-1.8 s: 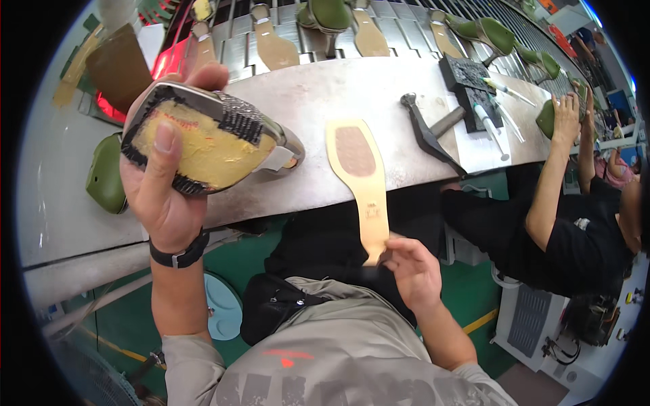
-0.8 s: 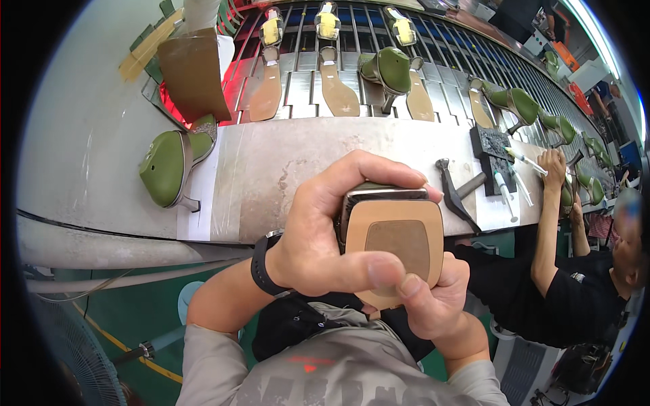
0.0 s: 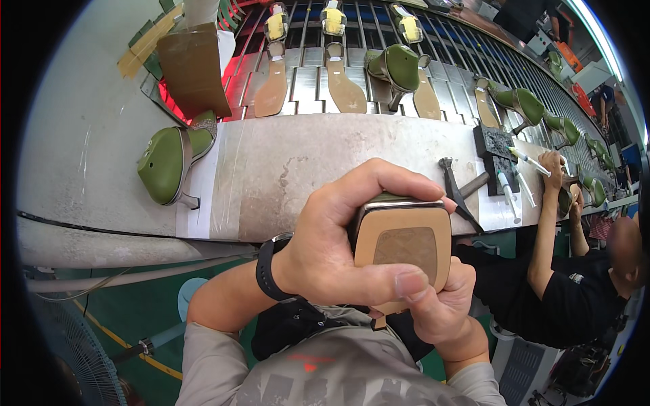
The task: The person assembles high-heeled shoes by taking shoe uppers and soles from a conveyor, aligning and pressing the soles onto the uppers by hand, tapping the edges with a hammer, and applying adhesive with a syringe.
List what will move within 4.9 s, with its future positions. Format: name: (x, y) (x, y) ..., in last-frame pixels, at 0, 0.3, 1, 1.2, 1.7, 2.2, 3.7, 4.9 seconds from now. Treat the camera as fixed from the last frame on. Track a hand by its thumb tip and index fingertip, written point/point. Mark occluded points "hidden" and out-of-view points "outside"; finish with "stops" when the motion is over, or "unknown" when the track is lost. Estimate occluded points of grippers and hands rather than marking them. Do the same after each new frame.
green high-heeled shoe with metallic straps: (391, 203) (401, 211) (398, 199) (381, 213) (402, 202) (380, 219) (340, 221) (430, 198)
tan shoe sole: (402, 254) (399, 264) (395, 259) (429, 218) (455, 196) (428, 217) (311, 259) (429, 229)
left hand: (413, 299)/(430, 190) (368, 194)/(427, 199) (412, 156)/(421, 179) (393, 135)/(422, 129) (430, 143)/(443, 109) (387, 167)/(408, 140) (266, 178)/(275, 187) (317, 140)/(363, 158)
right hand: (404, 277)/(380, 282) (397, 282)/(381, 291) (399, 275)/(384, 276) (447, 221)/(410, 230) (476, 188)/(430, 192) (463, 227)/(419, 227) (345, 275)/(360, 265) (503, 211)/(487, 181)

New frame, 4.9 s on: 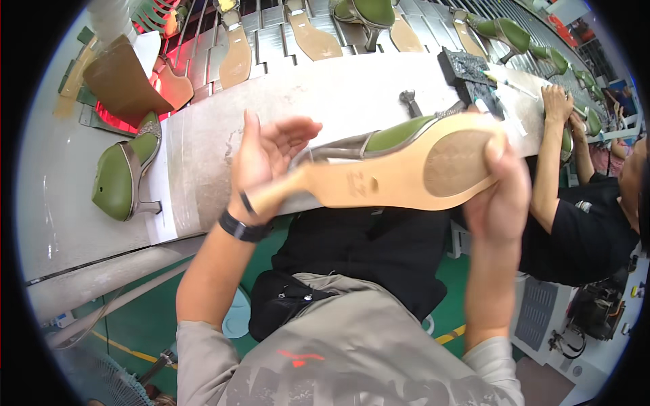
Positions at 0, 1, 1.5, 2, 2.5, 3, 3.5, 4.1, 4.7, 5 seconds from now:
green high-heeled shoe with metallic straps: (391, 140) (287, 162) (284, 159) (297, 152) (315, 151) (316, 150) (315, 152) (320, 143) (311, 142) (314, 145)
tan shoe sole: (396, 178) (303, 202) (298, 197) (320, 163) (340, 155) (341, 152) (342, 161) (352, 154) (319, 168) (340, 164)
left hand: (246, 105)/(305, 111) (209, 112)/(310, 117) (212, 113)/(308, 119) (285, 57)/(312, 78) (306, 50)/(331, 66) (298, 45)/(329, 66) (300, 45)/(327, 68) (308, 68)/(312, 62) (311, 194)/(291, 145) (321, 193)/(300, 155)
right hand: (486, 144)/(461, 109) (334, 181)/(316, 163) (313, 186)/(314, 155) (334, 112)/(313, 94) (316, 113)/(339, 122) (312, 117)/(351, 118) (311, 135)/(343, 121) (303, 118)/(326, 103) (320, 175)/(314, 115) (324, 171)/(319, 122)

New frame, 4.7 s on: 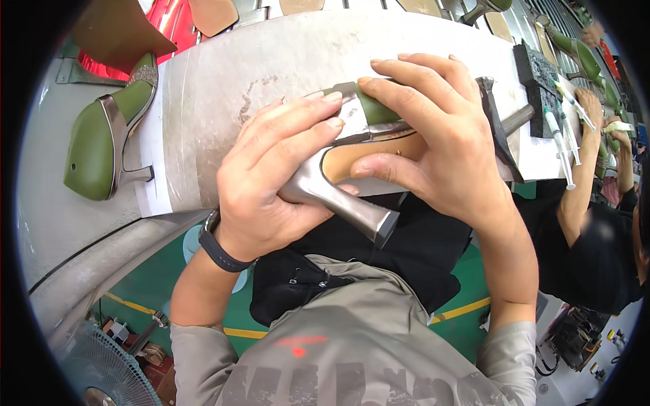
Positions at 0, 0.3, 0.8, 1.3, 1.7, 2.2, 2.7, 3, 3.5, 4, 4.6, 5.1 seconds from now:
green high-heeled shoe with metallic straps: (366, 117) (366, 119) (368, 104) (380, 101) (380, 92) (414, 108) (409, 115) (412, 123) (413, 120) (411, 116) (383, 102) (381, 111)
tan shoe sole: (371, 154) (399, 154) (401, 133) (412, 133) (419, 116) (440, 120) (437, 119) (447, 82) (440, 113) (447, 87) (433, 115) (398, 151)
cobbler's hammer: (503, 130) (503, 130) (503, 130) (503, 130) (503, 130) (501, 149) (572, 110) (542, 103) (545, 104) (515, 139) (461, 211) (394, 243)
left hand: (353, 185)/(338, 117) (363, 183)/(346, 131) (366, 151)/(352, 57) (378, 134)/(363, 66) (381, 131)/(368, 51) (418, 148)/(450, 51) (404, 156)/(438, 57) (401, 155)/(440, 53) (398, 157)/(440, 51) (394, 153)/(437, 50) (399, 130)/(428, 51) (408, 116)/(398, 87)
right hand: (368, 161)/(376, 80) (373, 156)/(379, 89) (411, 132)/(410, 60) (418, 128)/(415, 51) (472, 97)/(480, 58) (508, 153)/(486, 118) (566, 102)/(531, 79) (507, 98)/(488, 87) (509, 88)/(491, 77) (485, 142)/(487, 111) (410, 188)/(443, 150) (350, 227)/(367, 181)

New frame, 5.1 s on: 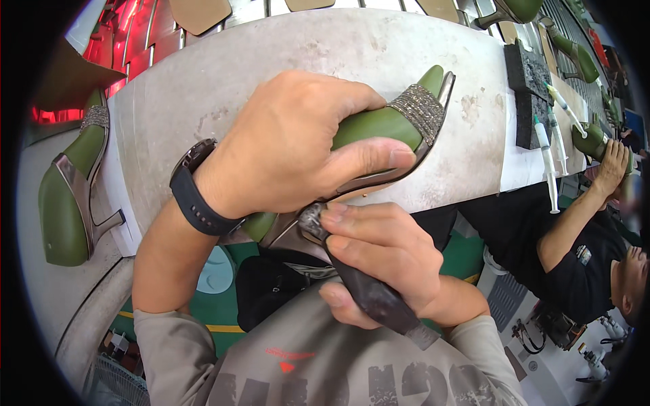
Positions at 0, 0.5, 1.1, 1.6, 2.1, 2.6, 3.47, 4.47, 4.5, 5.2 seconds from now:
green high-heeled shoe with metallic straps: (350, 142) (349, 169) (335, 167) (449, 131) (462, 300) (354, 306) (300, 163) (300, 157) (298, 158) (303, 155)
tan shoe sole: (371, 190) (367, 192) (352, 190) (505, 141) (501, 287) (437, 229) (347, 160) (349, 154) (346, 155) (324, 118)
cobbler's hammer: (368, 289) (496, 235) (450, 297) (548, 312) (528, 402) (546, 398) (509, 287) (452, 319) (459, 312) (492, 247)
left hand: (382, 149)/(371, 111) (382, 124)/(368, 109) (377, 120)/(367, 107) (461, 230)/(477, 22) (472, 296)/(574, 252) (465, 334)/(517, 319) (366, 229)/(351, 217) (362, 223)/(353, 212) (361, 223)/(354, 213) (362, 222)/(350, 216)
right hand: (324, 275)/(336, 238) (458, 233)/(477, 177) (404, 257)/(434, 222) (520, 299)/(547, 236) outside/(526, 398) outside/(524, 392) (474, 311)/(469, 225) (404, 336)/(405, 299) (423, 336)/(425, 292) (501, 273)/(492, 211)

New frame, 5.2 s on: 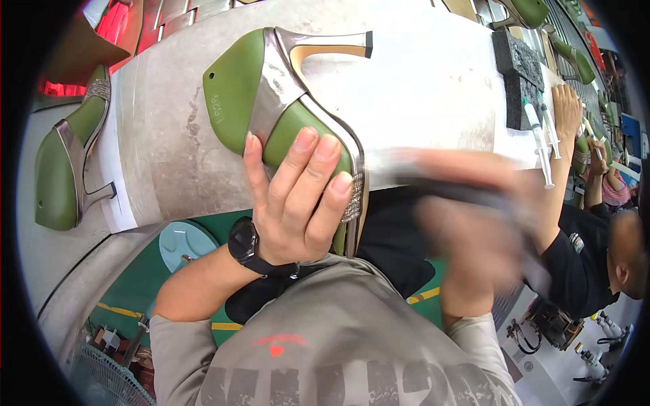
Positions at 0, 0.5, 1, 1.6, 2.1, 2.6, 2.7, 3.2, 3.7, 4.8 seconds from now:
green high-heeled shoe with metallic straps: (289, 120) (281, 115) (275, 115) (280, 125) (279, 118) (276, 111) (275, 114) (274, 125) (319, 159) (323, 158)
tan shoe sole: (310, 86) (314, 103) (319, 110) (317, 115) (317, 105) (321, 108) (321, 111) (329, 132) (355, 157) (359, 146)
cobbler's hammer: (477, 198) (434, 228) (434, 224) (443, 82) (359, 24) (379, 22) (366, 6) (369, 27) (468, 167) (463, 188)
left hand: (348, 193)/(330, 171) (329, 180)/(332, 168) (322, 178)/(327, 163) (347, 197)/(340, 183) (325, 192)/(338, 168) (312, 188)/(261, 28) (310, 189)/(260, 28) (309, 195)/(262, 38) (302, 191)/(336, 100) (328, 186)/(334, 99)
right hand: (489, 221)/(473, 160) (420, 249)/(419, 191) (385, 237)/(392, 188) (393, 98)/(375, 97) outside outside outside outside (520, 140)/(480, 131) (538, 180)/(485, 148)

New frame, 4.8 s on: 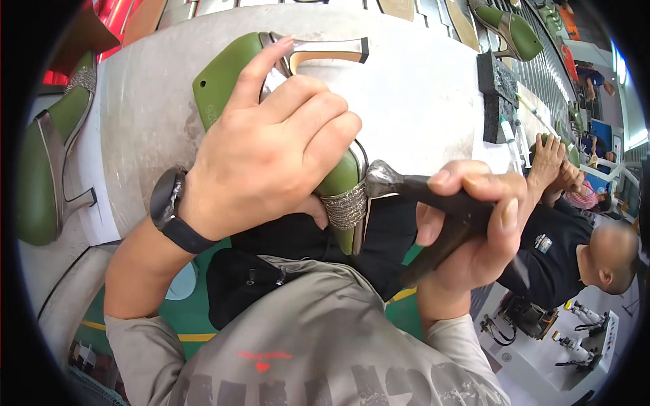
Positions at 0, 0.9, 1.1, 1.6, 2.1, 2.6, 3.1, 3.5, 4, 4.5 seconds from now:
green high-heeled shoe with metallic straps: (330, 173) (306, 145) (306, 148) (311, 152) (312, 157) (312, 155) (306, 155) (332, 161) (314, 151) (358, 90)
tan shoe sole: (366, 162) (349, 141) (350, 141) (351, 146) (349, 146) (347, 140) (341, 143) (362, 168) (349, 180) hidden
cobbler's hammer: (462, 205) (439, 110) stops
glue syringe with green tip: (510, 139) (519, 162) (479, 229) (432, 247) (428, 258) (422, 274) (491, 191) (524, 160) (527, 134) (527, 134)
left hand: (331, 200)/(347, 116) (285, 51)/(288, 43) (289, 53)/(289, 44) (290, 55)/(288, 45) (290, 56)/(287, 43) (288, 53)/(286, 44) (280, 54)/(281, 45) (317, 133)/(315, 49) (326, 180)/(355, 107) (263, 174)/(257, 139)
right hand: (525, 200)/(487, 175) (514, 188)/(509, 151) (473, 322)/(461, 232) (454, 366)/(428, 276) (449, 382)/(422, 296) (429, 387)/(416, 309) (523, 239)/(489, 184) (544, 182)/(523, 151) (523, 181)/(503, 149) (340, 161)/(389, 71)

